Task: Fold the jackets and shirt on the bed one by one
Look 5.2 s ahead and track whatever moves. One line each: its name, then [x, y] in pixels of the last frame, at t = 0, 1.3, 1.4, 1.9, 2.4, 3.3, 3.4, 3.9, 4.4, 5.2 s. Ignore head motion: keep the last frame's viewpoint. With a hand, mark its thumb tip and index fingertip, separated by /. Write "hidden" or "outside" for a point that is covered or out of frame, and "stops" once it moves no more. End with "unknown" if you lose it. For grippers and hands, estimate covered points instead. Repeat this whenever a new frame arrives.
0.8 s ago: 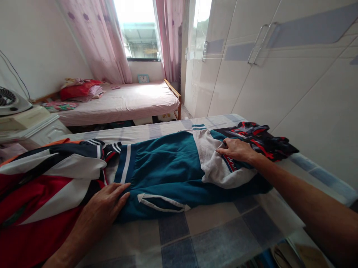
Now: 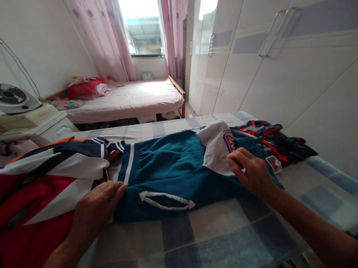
teal jacket with grey sleeves: [187, 171] [196, 169] [200, 172] [194, 169] [196, 168] [191, 169] [193, 170] [194, 172] [187, 171] [184, 169]
left hand: [126, 189]/[124, 187] [203, 128]/[197, 128] [183, 139]/[179, 138] [210, 178]/[202, 165] [155, 177]/[154, 175] [120, 181]/[126, 181] [120, 193]/[131, 186] [124, 204]/[137, 193] [139, 163]/[144, 158] [138, 145]/[139, 142]
right hand: [229, 161]/[226, 162] [231, 172]/[228, 176] [230, 172]/[227, 175] [230, 172]/[229, 174] [229, 172]/[227, 172] [244, 165]/[240, 163] [243, 170]/[238, 170] [249, 175]/[238, 171] [220, 152]/[212, 147] [209, 124]/[206, 124]

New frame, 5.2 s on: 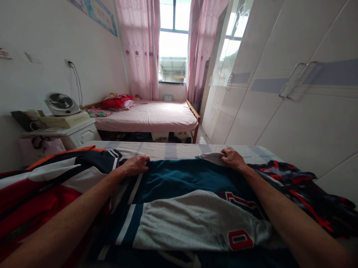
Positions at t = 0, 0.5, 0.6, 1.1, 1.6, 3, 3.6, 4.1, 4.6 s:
teal jacket with grey sleeves: [190, 205] [198, 218] [198, 218] [200, 216] [201, 221] [199, 223] [200, 227] [201, 219] [194, 217]
left hand: [148, 166]/[149, 163] [128, 195]/[135, 197] [127, 193]/[136, 194] [177, 188]/[179, 175] [184, 208]/[185, 191] [157, 194]/[158, 182] [168, 254]/[177, 221] [142, 236]/[147, 218] unknown
right hand: [224, 157]/[221, 155] [253, 204]/[248, 202] [254, 200]/[249, 197] [228, 165]/[224, 168] [222, 183]/[225, 186] [251, 207]/[237, 196] [256, 212]/[247, 210] [245, 203]/[239, 201] [242, 185]/[240, 189]

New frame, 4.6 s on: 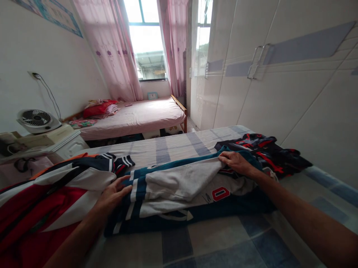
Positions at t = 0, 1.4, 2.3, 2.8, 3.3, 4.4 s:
teal jacket with grey sleeves: [187, 190] [194, 190] [190, 182] [157, 200] [158, 198] [177, 203]
right hand: [220, 156]/[219, 160] [263, 180]/[259, 184] [226, 151]/[222, 147] [153, 160]/[153, 157] [164, 166]/[167, 167] [191, 170]/[189, 166]

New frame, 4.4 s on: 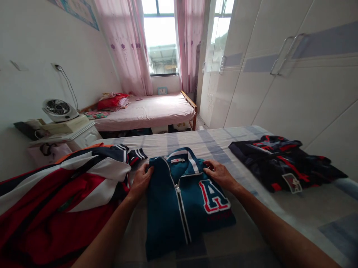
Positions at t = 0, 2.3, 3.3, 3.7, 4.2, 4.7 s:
teal jacket with grey sleeves: [187, 199] [224, 171] [293, 152] hidden hidden hidden
left hand: [155, 164]/[156, 164] [151, 170]/[154, 165] [154, 171]/[157, 170] [156, 171]/[159, 171] [155, 170]/[161, 173] [102, 174]/[107, 160]
right hand: [204, 169]/[202, 164] [239, 147]/[225, 147] [322, 158]/[344, 154] [241, 155]/[241, 145] [209, 175]/[207, 166] [201, 181]/[199, 172]

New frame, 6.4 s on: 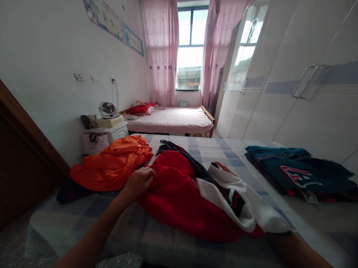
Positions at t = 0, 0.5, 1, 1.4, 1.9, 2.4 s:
red, white and navy jacket: [196, 195] [196, 197] [203, 183] [197, 218] [194, 216] [195, 172]
left hand: [153, 178]/[155, 181] [160, 164]/[155, 159] [118, 162]/[119, 160] [110, 207]/[115, 194] [101, 250]/[113, 228] [122, 144]/[125, 135]

